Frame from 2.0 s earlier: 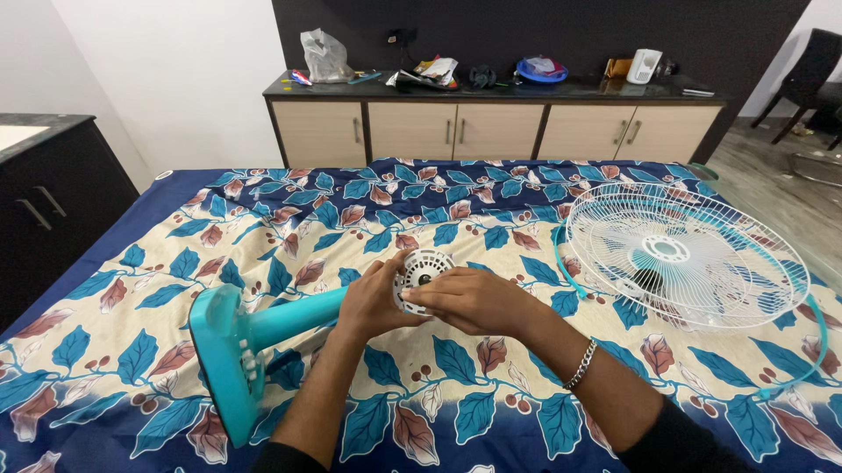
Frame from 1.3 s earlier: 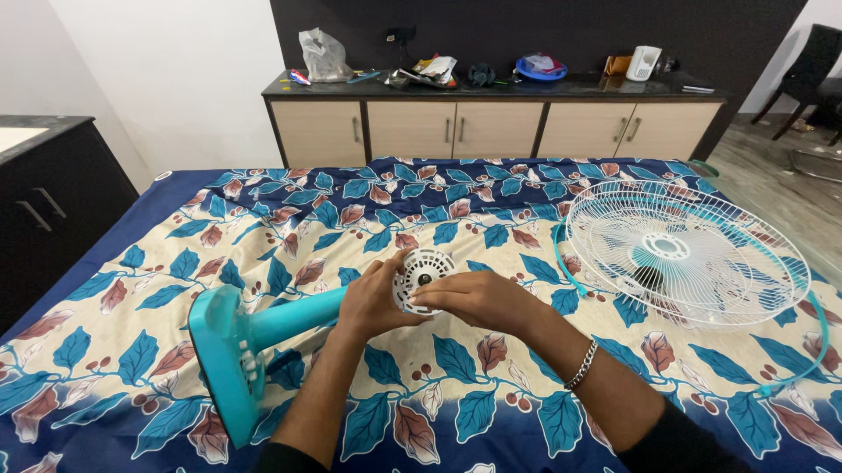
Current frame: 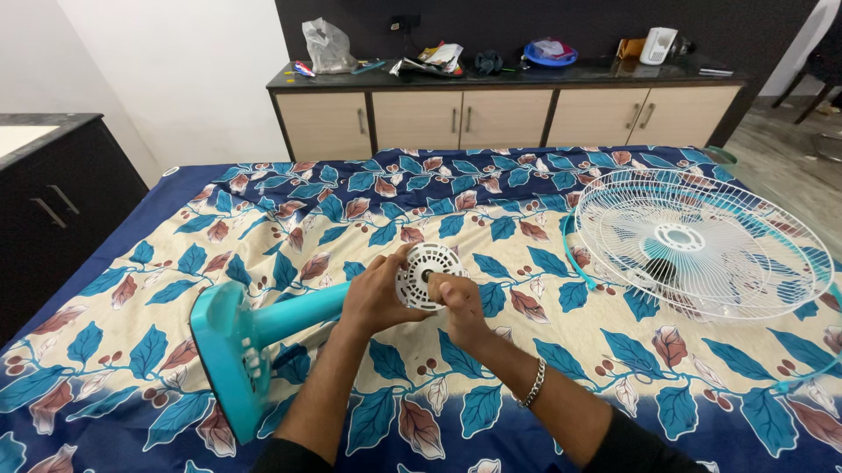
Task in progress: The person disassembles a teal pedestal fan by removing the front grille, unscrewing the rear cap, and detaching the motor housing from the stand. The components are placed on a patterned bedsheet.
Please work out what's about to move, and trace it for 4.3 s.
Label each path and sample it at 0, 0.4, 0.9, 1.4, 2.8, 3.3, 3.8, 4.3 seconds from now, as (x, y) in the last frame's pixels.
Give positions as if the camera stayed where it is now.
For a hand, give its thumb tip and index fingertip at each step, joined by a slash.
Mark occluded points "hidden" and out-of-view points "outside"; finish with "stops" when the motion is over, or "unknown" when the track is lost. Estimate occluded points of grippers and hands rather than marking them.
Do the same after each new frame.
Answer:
right hand: (445, 284)/(448, 305) (439, 281)/(431, 296) (449, 289)/(441, 315) (435, 296)/(431, 299) (436, 307)/(430, 316) (422, 305)/(425, 296) (426, 316)/(427, 328) (426, 303)/(424, 302)

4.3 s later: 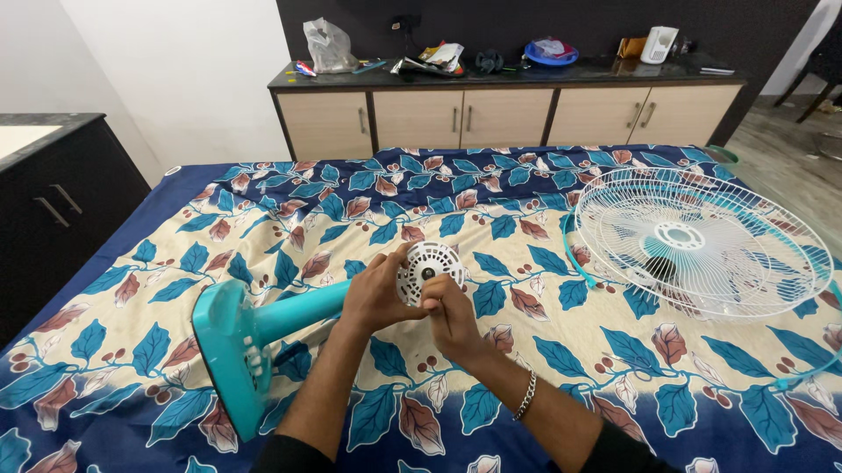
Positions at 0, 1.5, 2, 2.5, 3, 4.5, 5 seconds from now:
teal fan stand with white motor housing: (312, 306) (312, 298) (318, 316) (329, 304) (322, 303) stops
small yellow-handled screwdriver: hidden hidden hidden (491, 292) (498, 288) hidden (424, 274)
left hand: (429, 312)/(408, 243) (428, 292)/(407, 253) (441, 310)/(445, 281) (440, 335)/(460, 313) (436, 297)/(442, 293) (426, 274)/(430, 263) (425, 274)/(431, 264)
right hand: (427, 300)/(425, 300) (421, 293)/(413, 262) (430, 318)/(426, 298) (486, 292)/(483, 268) (507, 288)/(507, 279) (437, 293)/(422, 272) (435, 297)/(417, 281)

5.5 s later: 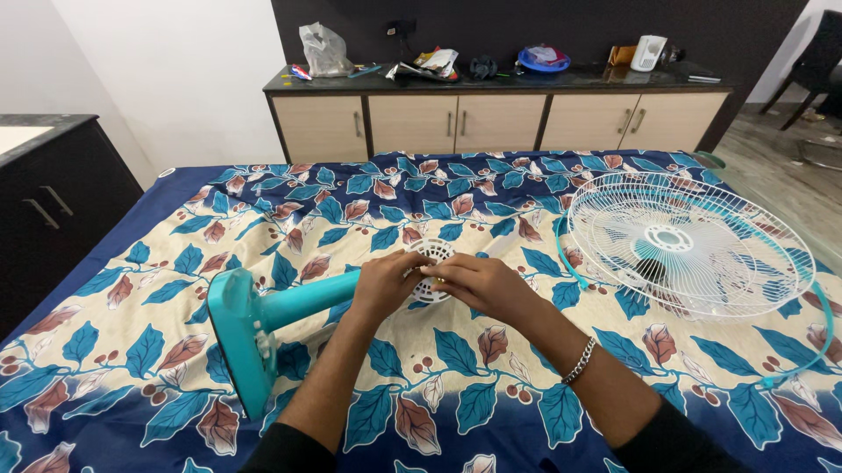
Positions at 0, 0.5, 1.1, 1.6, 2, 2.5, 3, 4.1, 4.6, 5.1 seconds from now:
right hand: (436, 295)/(424, 272) (434, 291)/(418, 276) (433, 292)/(422, 275) (431, 288)/(421, 267) (426, 290)/(417, 271) (428, 289)/(413, 268) (427, 298)/(419, 277) (436, 304)/(426, 285) (422, 302)/(409, 284) (415, 300)/(399, 283)

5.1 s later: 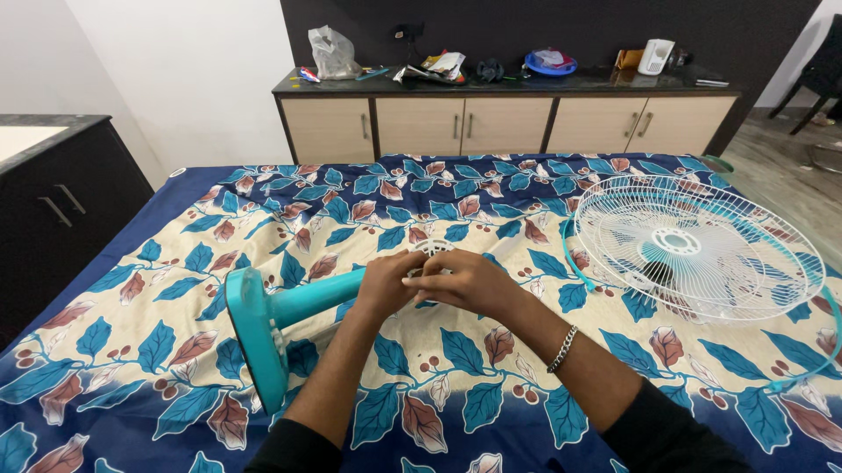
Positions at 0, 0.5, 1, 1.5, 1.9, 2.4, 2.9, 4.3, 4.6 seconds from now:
small yellow-handled screwdriver: hidden hidden (465, 264) (449, 280) (447, 279) (452, 278) (447, 284) (443, 277) (445, 285)
left hand: (430, 280)/(428, 264) (426, 274)/(430, 262) (427, 272)/(431, 263) (430, 272)/(433, 262) (432, 272)/(433, 263) (430, 273)/(435, 262) (431, 271)/(434, 262) (429, 285)/(419, 248) (431, 315)/(407, 245)
right hand: (422, 300)/(406, 283) (428, 297)/(415, 277) (452, 274)/(459, 267) (435, 289)/(446, 279) (433, 286)/(444, 280) (435, 288)/(444, 279) (437, 295)/(441, 280) (437, 281)/(433, 261) (442, 286)/(432, 269)

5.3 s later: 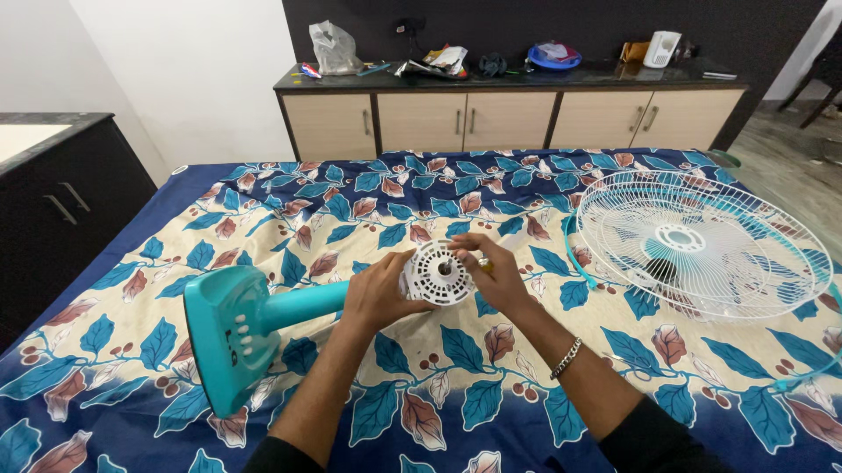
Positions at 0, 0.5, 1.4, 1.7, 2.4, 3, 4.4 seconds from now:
small yellow-handled screwdriver: (482, 265) (478, 280) (450, 275) (456, 275) (453, 272) (483, 268) (525, 337)
right hand: (461, 254)/(455, 240) (458, 288)/(462, 277) (456, 282)/(455, 269) (445, 290)/(450, 278) (442, 282)/(451, 275) (462, 267)/(471, 268) (511, 363)/(512, 346)

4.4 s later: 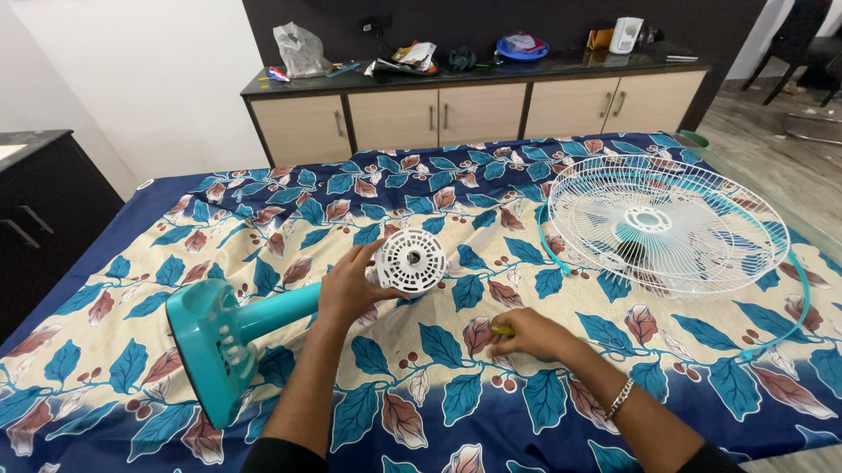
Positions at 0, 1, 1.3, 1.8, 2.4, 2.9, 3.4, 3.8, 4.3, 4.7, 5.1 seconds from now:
small yellow-handled screwdriver: (501, 330) (537, 283) (543, 304) (531, 273) (449, 246) (409, 243) (409, 250) (393, 258) (403, 277) (401, 271) (399, 264)
right hand: (488, 356)/(490, 340) (524, 299)/(527, 292) (537, 327)/(536, 318) (519, 285)/(519, 279) (448, 242)/(450, 241) (395, 253)/(401, 243) (401, 247)/(402, 243) (382, 270)/(376, 244) (403, 285)/(393, 268) (403, 280)/(389, 257) (398, 272)/(380, 254)

